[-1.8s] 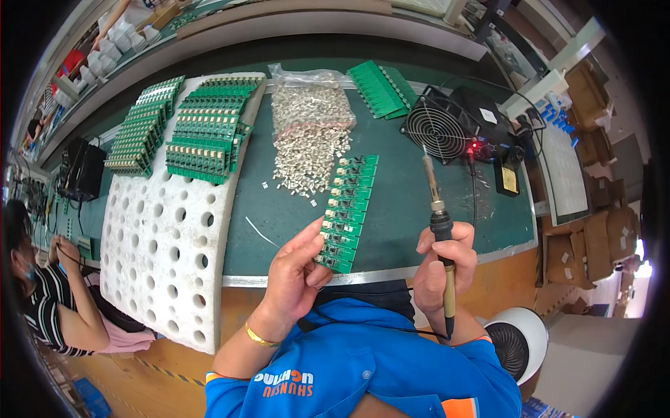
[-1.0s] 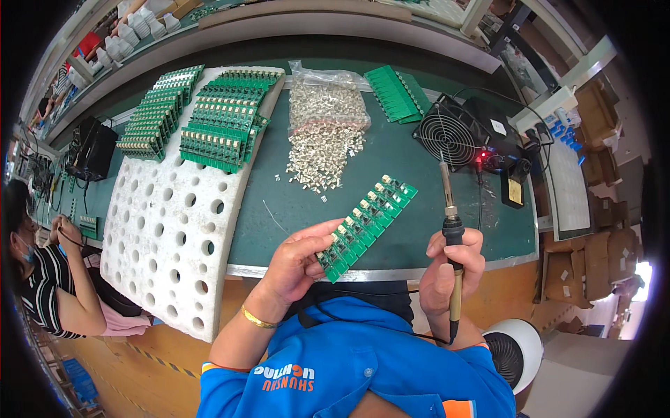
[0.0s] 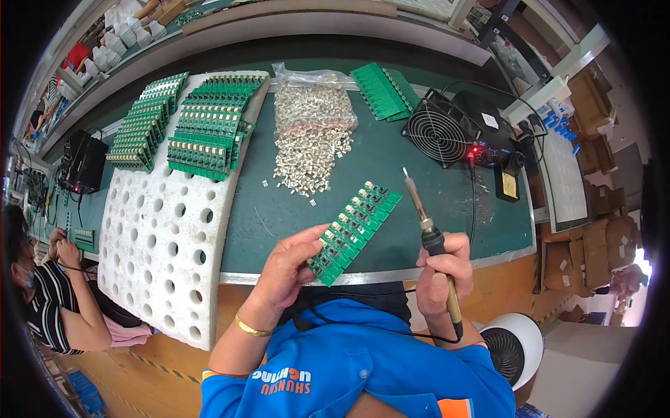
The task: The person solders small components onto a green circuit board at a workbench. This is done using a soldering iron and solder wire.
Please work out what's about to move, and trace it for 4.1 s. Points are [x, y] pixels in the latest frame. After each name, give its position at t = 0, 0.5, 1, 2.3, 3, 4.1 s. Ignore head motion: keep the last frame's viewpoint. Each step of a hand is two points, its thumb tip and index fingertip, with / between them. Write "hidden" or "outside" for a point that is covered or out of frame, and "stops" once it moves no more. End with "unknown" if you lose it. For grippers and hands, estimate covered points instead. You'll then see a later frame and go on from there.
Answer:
green circuit board panel: [355, 233] [335, 215] [332, 213] [331, 228] [344, 251] [339, 247]
soldering iron: [433, 242] [393, 286] [387, 282] [399, 275] [404, 278] [394, 299]
piece of solder wire: [265, 225] [264, 271] [270, 284] hidden hidden [234, 251]
left hand: [319, 242]/[340, 228] [303, 240]/[305, 210] [302, 241]/[301, 209] [307, 240]/[315, 221] [324, 284]/[315, 257] [225, 256]/[276, 245]
right hand: [435, 277]/[433, 258] [400, 298]/[393, 299] [391, 293]/[385, 294] [408, 293]/[403, 283] [412, 298]/[409, 284] [402, 318]/[397, 306]

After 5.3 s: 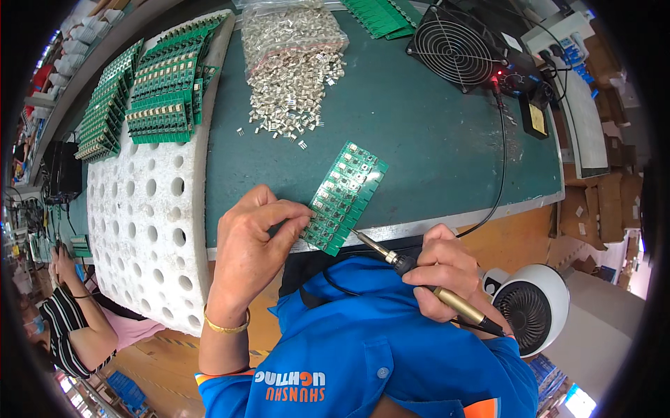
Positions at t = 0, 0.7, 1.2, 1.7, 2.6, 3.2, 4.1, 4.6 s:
soldering iron: [406, 266] [390, 262] [385, 264] [381, 268] [381, 268] [389, 272] [396, 212] [395, 203]
piece of solder wire: [317, 218] [326, 214] [327, 214] [329, 215] [329, 216] [330, 216] [335, 288] [333, 289]
left hand: [298, 222]/[304, 210] [309, 220]/[314, 207] [310, 217]/[313, 207] [313, 218]/[315, 208] [313, 217]/[315, 208] [314, 219]/[317, 209] [335, 258]/[334, 241] [319, 256]/[331, 247]
right hand: [413, 285]/[409, 278] [397, 276]/[391, 274] [393, 280]/[385, 277] [392, 286]/[379, 284] [389, 285]/[380, 282] [396, 291]/[389, 285] [380, 240]/[383, 232] [374, 227]/[384, 225]

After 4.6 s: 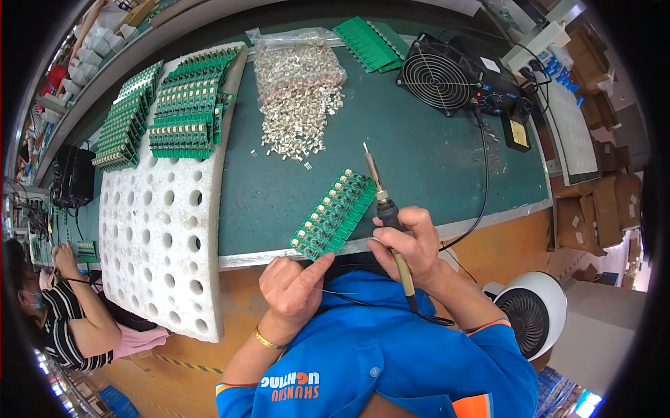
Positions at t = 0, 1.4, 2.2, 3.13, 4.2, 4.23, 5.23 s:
green circuit board panel: [335, 216] [351, 222] [351, 222] [351, 222] [351, 222] [351, 222] [333, 232]
soldering iron: [388, 214] [418, 252] [402, 276] [397, 275] [410, 266] [409, 263] [407, 206]
piece of solder wire: [335, 293] [325, 265] [339, 242] [341, 243] [321, 269] [328, 281] [312, 282]
left hand: [322, 264]/[333, 254] [335, 283]/[318, 271] [328, 238]/[324, 234] [328, 240]/[325, 234] [315, 259]/[308, 259] [321, 266]/[316, 264] [309, 266]/[301, 262]
right hand: [371, 238]/[379, 231] [419, 276]/[421, 260] [415, 288]/[404, 288] [404, 288]/[398, 286] [415, 285]/[409, 281] [412, 282]/[408, 274] [382, 239]/[392, 220]

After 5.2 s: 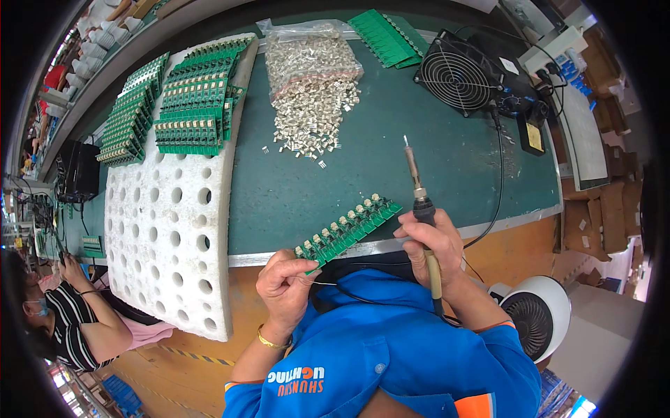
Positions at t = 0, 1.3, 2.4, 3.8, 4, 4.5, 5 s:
soldering iron: [424, 211] [420, 209] [421, 211] [416, 213] [415, 220] [409, 236] [450, 255]
piece of solder wire: [323, 283] [314, 271] [309, 268] [310, 264] [310, 273] [327, 285] [356, 265]
left hand: [321, 267]/[313, 264] [311, 264]/[301, 261] [308, 262]/[297, 262] [313, 262]/[304, 260] [311, 270]/[307, 265] [323, 283]/[322, 272] [358, 272]/[355, 265]
right hand: [397, 243]/[408, 224] [394, 234]/[410, 221] [399, 224]/[411, 222] [397, 230]/[406, 222] [398, 238]/[407, 229] [399, 252]/[403, 245] [452, 280]/[454, 258]

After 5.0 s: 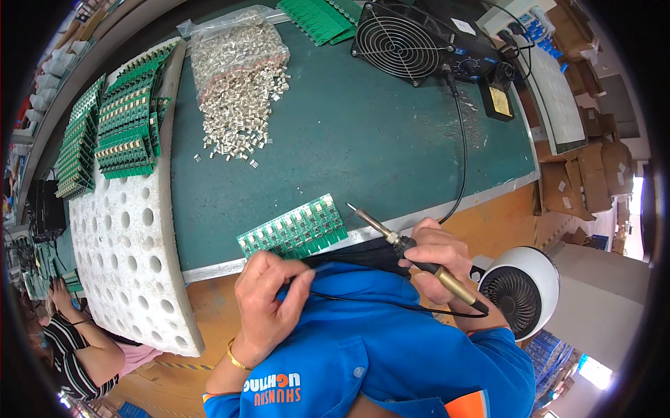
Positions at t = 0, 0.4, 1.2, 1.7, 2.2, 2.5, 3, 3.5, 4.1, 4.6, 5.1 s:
green circuit board panel: [293, 232] [292, 231] [291, 229] [291, 229] [292, 229] [292, 229] [292, 234] [295, 236] [297, 245] [307, 239] [308, 240]
soldering iron: [406, 247] [408, 257] [394, 256] [392, 255] [388, 259] [402, 272] [400, 225] [350, 198] [586, 123] [535, 73] [521, 70]
piece of solder wire: [307, 266] [330, 245] [330, 241] [328, 247] [327, 252] [326, 256] hidden hidden hidden hidden hidden
left hand: [309, 274]/[303, 268] [321, 250]/[317, 248] [322, 249]/[318, 250] unknown
right hand: [412, 274]/[411, 251] [419, 275]/[409, 267] [406, 271]/[393, 266] [403, 271]/[391, 266] [398, 271]/[387, 270] [411, 282]/[400, 279] [393, 263]/[394, 243] [343, 238]/[347, 218] [535, 130]/[533, 127] [512, 77]/[515, 72] [579, 148]/[587, 146]

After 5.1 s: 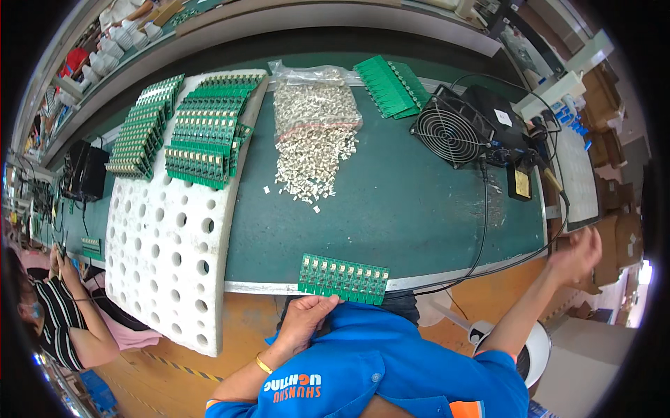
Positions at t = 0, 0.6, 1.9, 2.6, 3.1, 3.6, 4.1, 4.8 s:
green circuit board panel: [343, 279] [339, 275] [309, 265] [326, 265] [328, 263] [329, 262] [331, 264] [312, 260]
small metal connector: [316, 209] [316, 209] [337, 225] [355, 227] [348, 220] [347, 217] [345, 221] hidden
left hand: [335, 296]/[342, 302] [334, 293]/[341, 282] [309, 245]/[323, 238] [330, 252]/[340, 240] [334, 255]/[339, 240] [334, 255]/[338, 239] [336, 259]/[338, 244] [308, 245]/[311, 233]
right hand: [585, 230]/[592, 227] [367, 304]/[355, 274] [340, 229]/[343, 223] [358, 230]/[355, 222] [353, 222]/[351, 223] [351, 217]/[351, 220] [347, 220]/[351, 224] [340, 202]/[342, 201]

